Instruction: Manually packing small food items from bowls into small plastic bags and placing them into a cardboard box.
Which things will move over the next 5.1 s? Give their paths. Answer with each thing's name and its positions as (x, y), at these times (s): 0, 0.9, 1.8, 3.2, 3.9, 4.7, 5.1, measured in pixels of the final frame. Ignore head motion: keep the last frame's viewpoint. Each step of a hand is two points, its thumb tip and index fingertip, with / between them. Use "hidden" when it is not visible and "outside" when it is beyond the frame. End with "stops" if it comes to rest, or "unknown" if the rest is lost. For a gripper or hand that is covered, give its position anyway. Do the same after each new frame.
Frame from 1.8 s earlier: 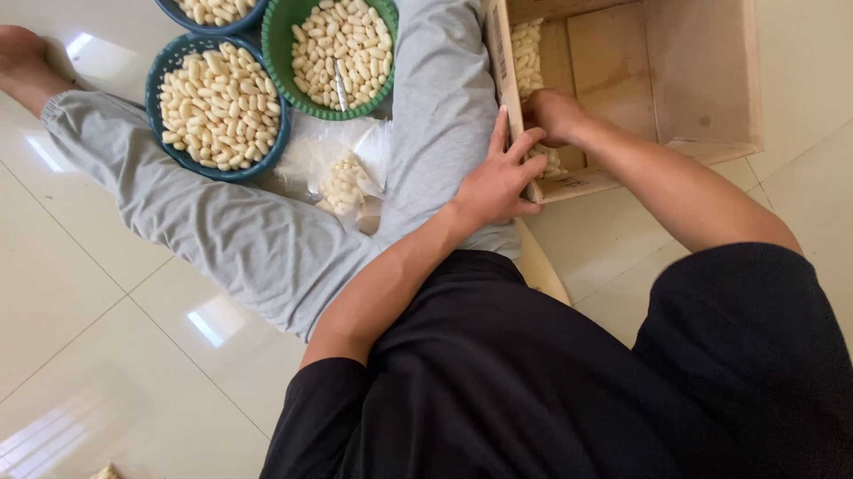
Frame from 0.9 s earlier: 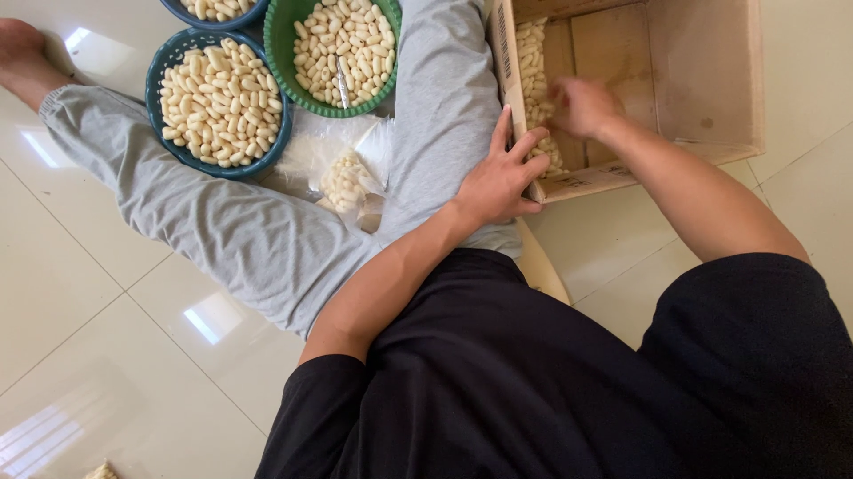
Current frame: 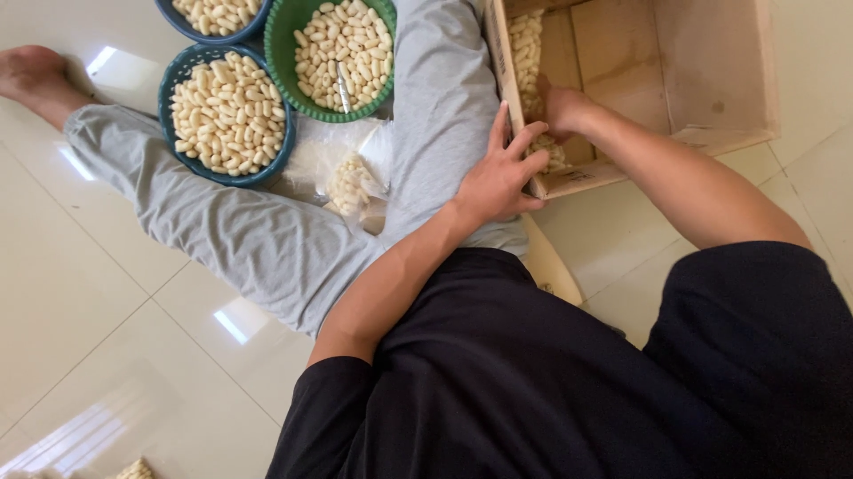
full plastic bag of snacks: (549, 146) hidden (549, 135) (551, 139) (552, 134) (594, 140) (599, 112)
left hand: (537, 202)/(539, 163) (535, 200)/(532, 165) (538, 201)/(540, 162) (540, 199)/(544, 163) (541, 201)/(545, 162) (577, 138)/(579, 111) (556, 92)/(539, 121)
right hand: (558, 138)/(545, 81) (538, 150)/(535, 145) (564, 77)/(552, 63) (561, 101)/(556, 102) (573, 100)/(567, 102) (657, 104)/(636, 107) (674, 56)/(713, 18)

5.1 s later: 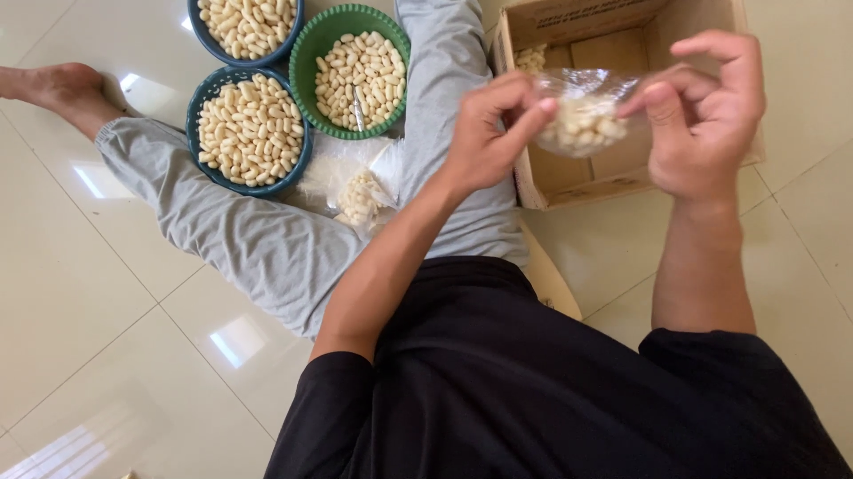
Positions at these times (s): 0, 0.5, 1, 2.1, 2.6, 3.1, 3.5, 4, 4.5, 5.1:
full plastic bag of snacks: (584, 117) (453, 185) (472, 215) (472, 223) (534, 160) (592, 135) (566, 150) (569, 162) (563, 165) (572, 170)
left hand: (549, 104)/(534, 130) (414, 163)/(422, 170) (436, 197)/(432, 213) (438, 195)/(435, 160) (502, 179)/(502, 134) (535, 150)/(535, 109) (555, 181)/(536, 106) (542, 217)/(539, 106) (540, 216)/(537, 109) (547, 210)/(558, 183)
right hand: (653, 76)/(685, 43) (484, 185)/(480, 174) (501, 177)/(500, 209) (476, 252)/(471, 200) (540, 148)/(546, 131) (581, 104)/(575, 123) (563, 126)/(564, 141) (556, 155)/(562, 151) (558, 155)/(559, 134) (540, 178)/(556, 137)

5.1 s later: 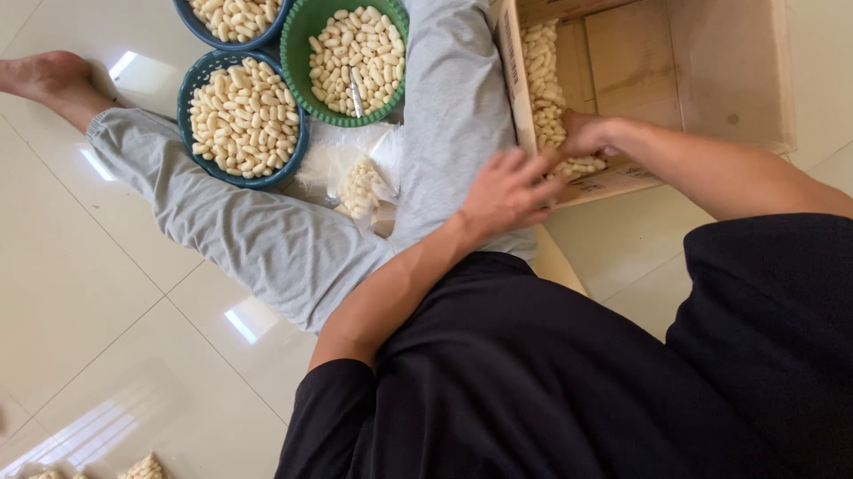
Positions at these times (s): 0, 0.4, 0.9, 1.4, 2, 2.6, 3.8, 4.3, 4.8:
cardboard box: (648, 82) (646, 85) (643, 84) (639, 82) (643, 87) (649, 95) (635, 101) (639, 106) (551, 149)
full plastic bag of snacks: (576, 162) (561, 168) (551, 145) (551, 144) hidden hidden (575, 190) (576, 185) (590, 210)
left hand: (550, 208)/(562, 181) (554, 202)/(551, 196) (559, 199)/(552, 196) (556, 194)/(553, 192) (549, 202)/(558, 181) (554, 210)/(561, 190) (565, 228)/(565, 201) (564, 235)/(562, 209) (476, 228)/(476, 208)
right hand: (543, 171)/(559, 127) (531, 162)/(563, 121) (541, 164)/(564, 120) (554, 164)/(569, 124) (566, 178)/(554, 146) (559, 185)/(569, 156) (565, 184)/(566, 182) (586, 168)/(592, 151) (578, 198)/(580, 179)

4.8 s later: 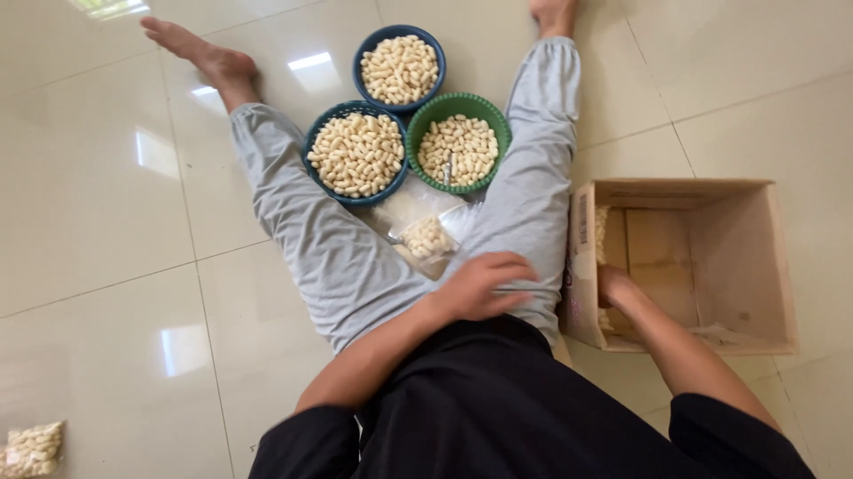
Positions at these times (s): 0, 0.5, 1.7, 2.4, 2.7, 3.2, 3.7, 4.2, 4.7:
partly filled plastic bag: (425, 239) (425, 239) (393, 224) (392, 220) (378, 214) (381, 202) (385, 210) (389, 216) (393, 222)
left hand: (530, 297)/(537, 279) (389, 239)/(386, 230) (396, 243)/(382, 252) (378, 215)/(350, 209) (348, 211)/(345, 205) (341, 206)/(354, 198) (394, 232)/(349, 178) (392, 237)/(374, 198) (390, 231)/(377, 203)
right hand: (597, 304)/(603, 287) (608, 285)/(610, 291) (420, 230)/(433, 240) (424, 199)/(418, 203) (407, 230)/(413, 209) (397, 204)/(402, 200) (383, 223)/(380, 205) (371, 177)/(360, 169) (366, 183)/(359, 177)

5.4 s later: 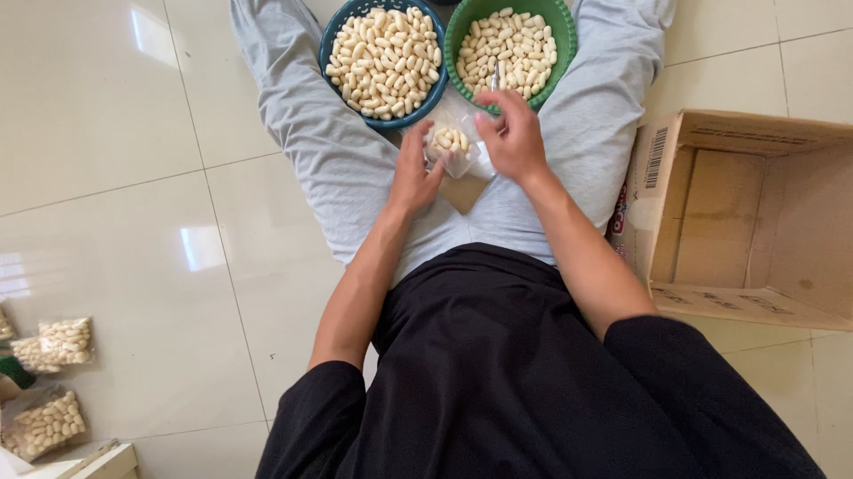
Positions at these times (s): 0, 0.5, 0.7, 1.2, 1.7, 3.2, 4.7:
partly filled plastic bag: (452, 144) (460, 155) (460, 153) (459, 160) (464, 158) (446, 145) (453, 138)
left hand: (451, 153)/(433, 120) (460, 162)/(451, 163) (467, 161)/(452, 155) (452, 150)/(461, 149) (472, 188)/(453, 156) (419, 129)/(425, 133) (461, 169)/(446, 120)
right hand: (473, 117)/(473, 99) (474, 142)/(477, 143) (484, 128)/(492, 137) (487, 138)/(479, 140) (506, 145)/(479, 152) (495, 140)/(488, 134) (500, 85)/(513, 83)

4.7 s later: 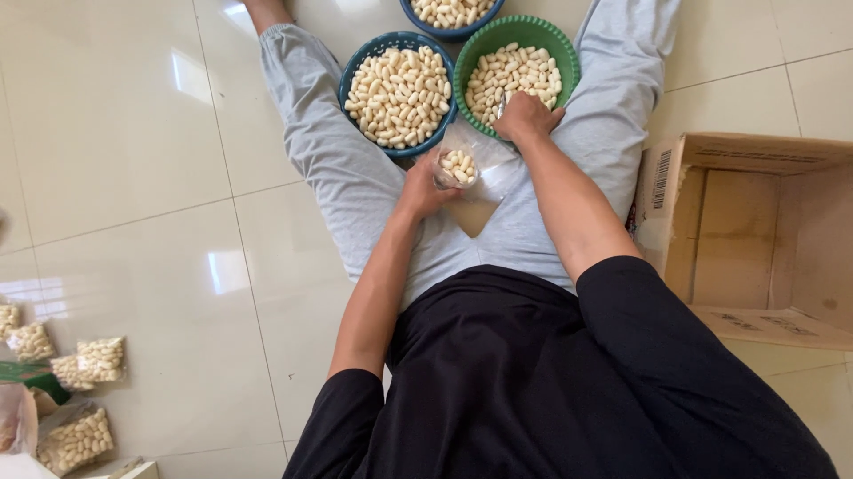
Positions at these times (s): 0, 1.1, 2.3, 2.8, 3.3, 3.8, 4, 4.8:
metal spoon: (503, 102) (507, 90) (507, 96) (513, 93) (513, 102) (507, 139) (469, 161) (472, 156)
right hand: (503, 117)/(515, 114) (521, 92)/(518, 86) (554, 84)/(535, 86) (568, 83)/(545, 83) (579, 83)/(551, 86) (581, 111)/(551, 118) (488, 136)/(489, 143) (492, 148)/(484, 149)

